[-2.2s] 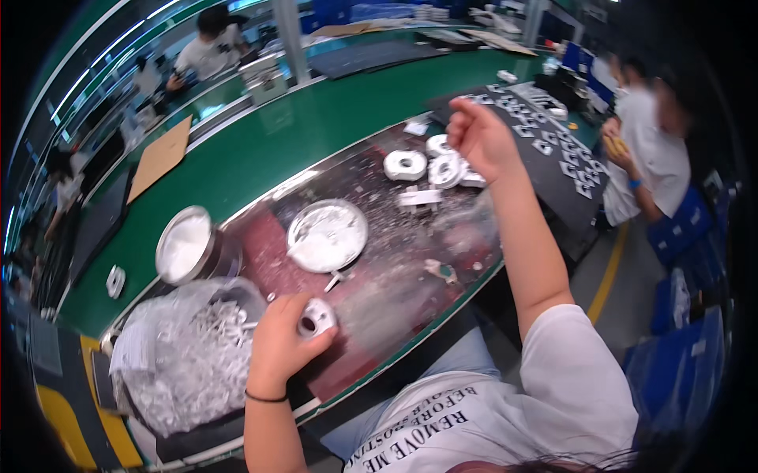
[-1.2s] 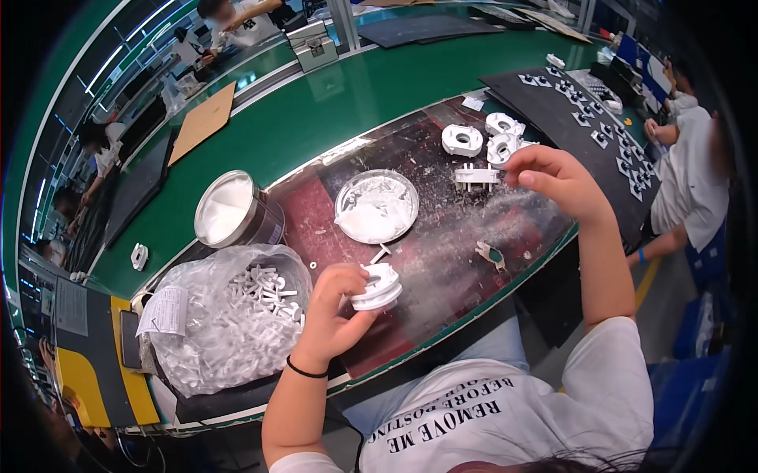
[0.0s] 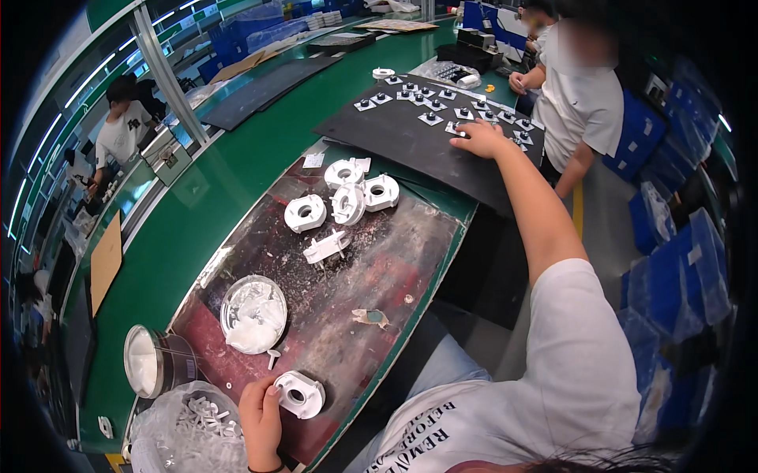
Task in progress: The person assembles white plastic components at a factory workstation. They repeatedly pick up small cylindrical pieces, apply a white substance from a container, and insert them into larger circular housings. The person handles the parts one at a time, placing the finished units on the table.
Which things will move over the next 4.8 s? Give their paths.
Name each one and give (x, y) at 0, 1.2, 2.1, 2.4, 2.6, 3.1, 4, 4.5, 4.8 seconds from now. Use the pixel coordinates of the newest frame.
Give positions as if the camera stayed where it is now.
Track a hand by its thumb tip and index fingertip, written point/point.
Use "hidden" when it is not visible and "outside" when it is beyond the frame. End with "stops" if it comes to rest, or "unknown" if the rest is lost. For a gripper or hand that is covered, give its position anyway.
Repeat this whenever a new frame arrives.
white square plate with black hub: (456, 128) (433, 169) (298, 385) stops
white plastic pin with round head: hidden hidden hidden hidden hidden hidden hidden (221, 393) (323, 356)
left hand: (273, 388)/(275, 381) (272, 389)/(276, 382) (326, 400)/(275, 361) (326, 400)/(276, 362) (326, 400)/(275, 362) (326, 399)/(274, 360) (229, 409)/(225, 405) (222, 398)/(211, 389) (320, 374)/(307, 372)
right hand: (451, 145)/(457, 133) (437, 185)/(439, 174) (309, 368)/(301, 351) (310, 372)/(300, 353) (312, 371)/(301, 353) (307, 367)/(299, 350) (211, 251)/(201, 248) (340, 61)/(330, 62) (346, 55)/(339, 55)

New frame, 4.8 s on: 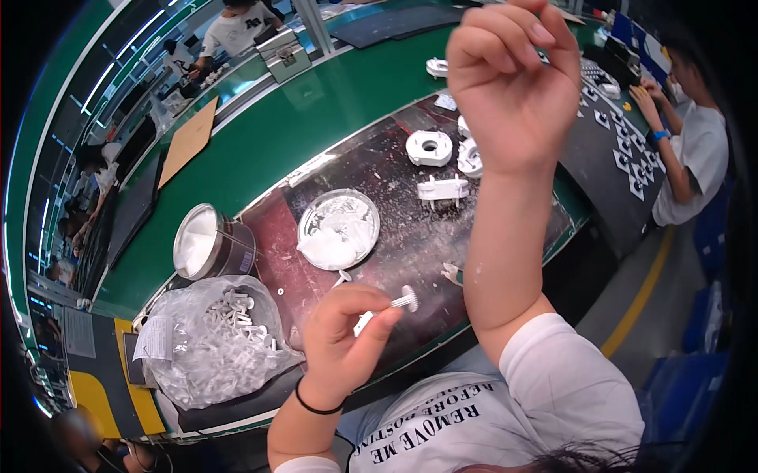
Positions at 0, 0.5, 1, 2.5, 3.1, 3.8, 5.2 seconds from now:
white plastic pin with round head: (406, 299) (458, 281) (462, 282) (465, 282) (454, 269) (456, 276) (325, 292)
left hand: (394, 317)/(383, 309) (447, 293)/(440, 287) (452, 293)/(444, 289) (445, 290)/(455, 274) (447, 282)/(441, 270) (447, 290)/(444, 279) (333, 304)/(330, 294)
right hand: (558, 7)/(557, 4) (561, 11)/(572, 11) (570, 10)/(580, 3) (588, 20)/(601, 13) (548, 8)/(554, 3) (556, 14)/(559, 11) (579, 19)/(576, 15)

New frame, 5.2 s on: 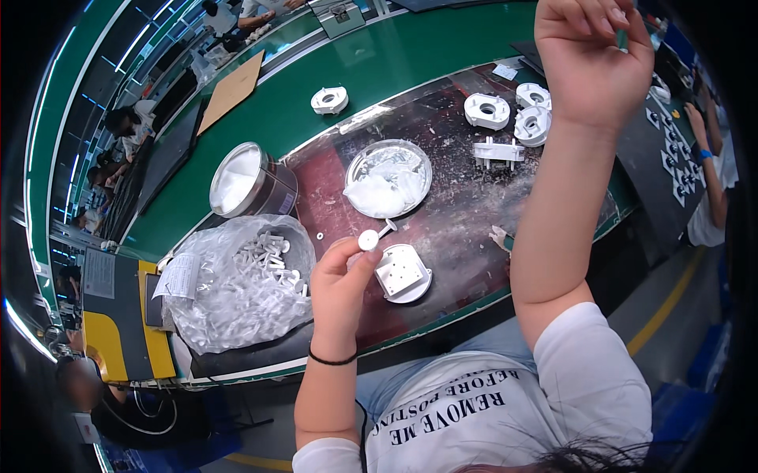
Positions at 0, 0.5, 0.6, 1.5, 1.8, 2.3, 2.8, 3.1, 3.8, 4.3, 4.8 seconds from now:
white plastic pin with round head: (368, 240) (375, 244) (373, 246) (329, 278) (346, 291) (369, 253) (376, 242) (371, 245) (375, 250) stops
white round plastic housing: (329, 101) (329, 101) (329, 101) (296, 123) (399, 85) (443, 108) stops
left hand: (375, 253)/(374, 243) (381, 256)/(381, 246) (380, 257)/(380, 248) (341, 281)/(334, 271) (360, 290)/(350, 278) (375, 263)/(371, 252) (383, 254)/(382, 242) (378, 256)/(375, 246) (380, 261)/(376, 249) stops
right hand: (641, 9)/(639, 4) (640, 8)/(637, 4) (635, 1)/outside (310, 142)/(305, 123) (413, 109)/(412, 88) (432, 218)/(422, 182) (433, 295)/(395, 243) (431, 295)/(392, 246) stops

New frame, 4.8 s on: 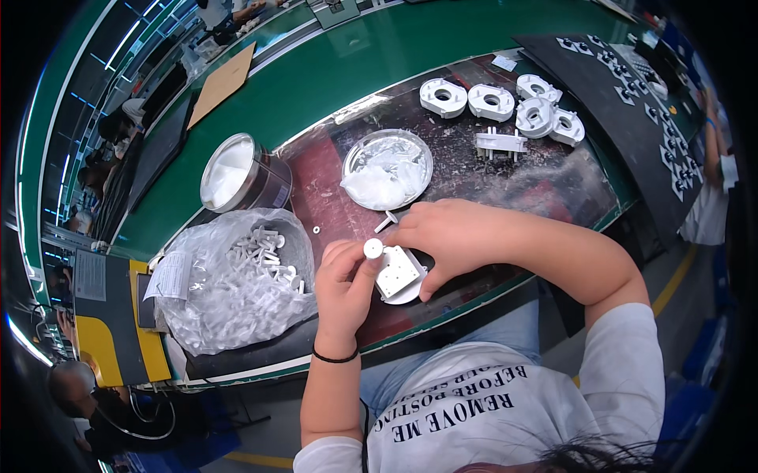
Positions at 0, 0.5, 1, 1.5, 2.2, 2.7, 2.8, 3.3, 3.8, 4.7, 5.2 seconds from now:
white round plastic housing: (400, 278) (401, 277) (401, 277) (401, 277) (398, 275) (392, 279) (392, 279) (391, 281) (392, 282) (375, 281) (294, 104)
white square plate with black hub: (397, 273) (398, 273) (397, 271) (398, 272) (395, 271) (390, 275) (390, 275) (389, 277) (390, 278) (374, 277) (301, 96)
white plastic pin with round head: (373, 248) (370, 245) (370, 244) (369, 245) (381, 251) (383, 251) (382, 251) (379, 253) (381, 256) (368, 255) (313, 79)
left hand: (380, 256)/(375, 246) (375, 255)/(372, 246) (375, 253)/(370, 245) (377, 254)/(372, 244) (347, 294)/(340, 261) (355, 282)/(378, 251) (354, 283)/(380, 252) (367, 287)/(381, 254) (369, 289)/(377, 254) (326, 269)/(327, 239) (329, 268)/(326, 245)
right hand: (430, 292)/(389, 241) (431, 292)/(390, 242) (431, 291)/(389, 242) (431, 291)/(389, 242) (431, 294)/(390, 239) (430, 294)/(390, 242) (431, 294)/(390, 241) (429, 296)/(391, 241) (428, 296)/(394, 242) (426, 298)/(388, 240) (337, 112)/(352, 81)

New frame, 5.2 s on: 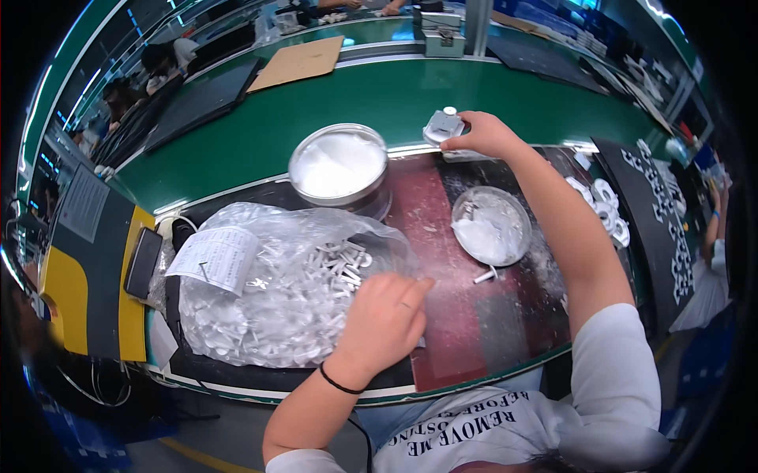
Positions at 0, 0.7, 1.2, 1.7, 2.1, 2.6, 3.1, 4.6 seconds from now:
white round plastic housing: (571, 229) (571, 229) (569, 229) (540, 262) (507, 307) (491, 326) (494, 329) (516, 330)
white square plate with black hub: (657, 211) (657, 211) (657, 211) (657, 211) (657, 211) (657, 211) (657, 211) (617, 237)
left hand: (418, 305)/(428, 282) (410, 302)/(415, 285) (398, 294)/(403, 285) (398, 303)/(400, 287) (495, 352)/(520, 288) (484, 353)/(506, 294) (495, 359)/(500, 293) (508, 354)/(522, 290)
right hand: (444, 149)/(457, 124) (497, 171)/(495, 155) (574, 245)/(578, 213) (562, 262)/(551, 256) (521, 304)/(518, 307) (532, 317)/(523, 312) (635, 226)/(633, 223) (615, 250)/(606, 230)

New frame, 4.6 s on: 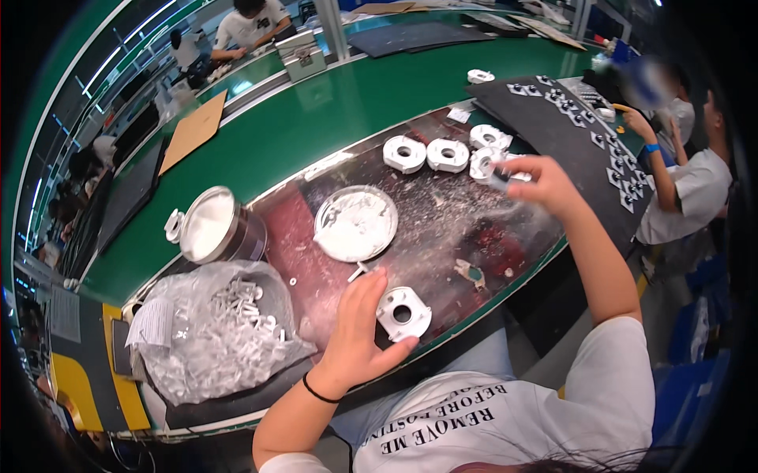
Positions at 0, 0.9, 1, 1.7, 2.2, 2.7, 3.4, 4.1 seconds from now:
white square plate with black hub: (502, 177) (390, 307) (387, 308) (402, 315) stops
left hand: (410, 338)/(385, 275) (368, 307)/(361, 308) (365, 307)/(360, 309) (414, 344)/(386, 280) stops
right hand: (507, 191)/(497, 174) (403, 317)/(385, 286) (402, 315)/(385, 289) (425, 325)/(413, 302) stops

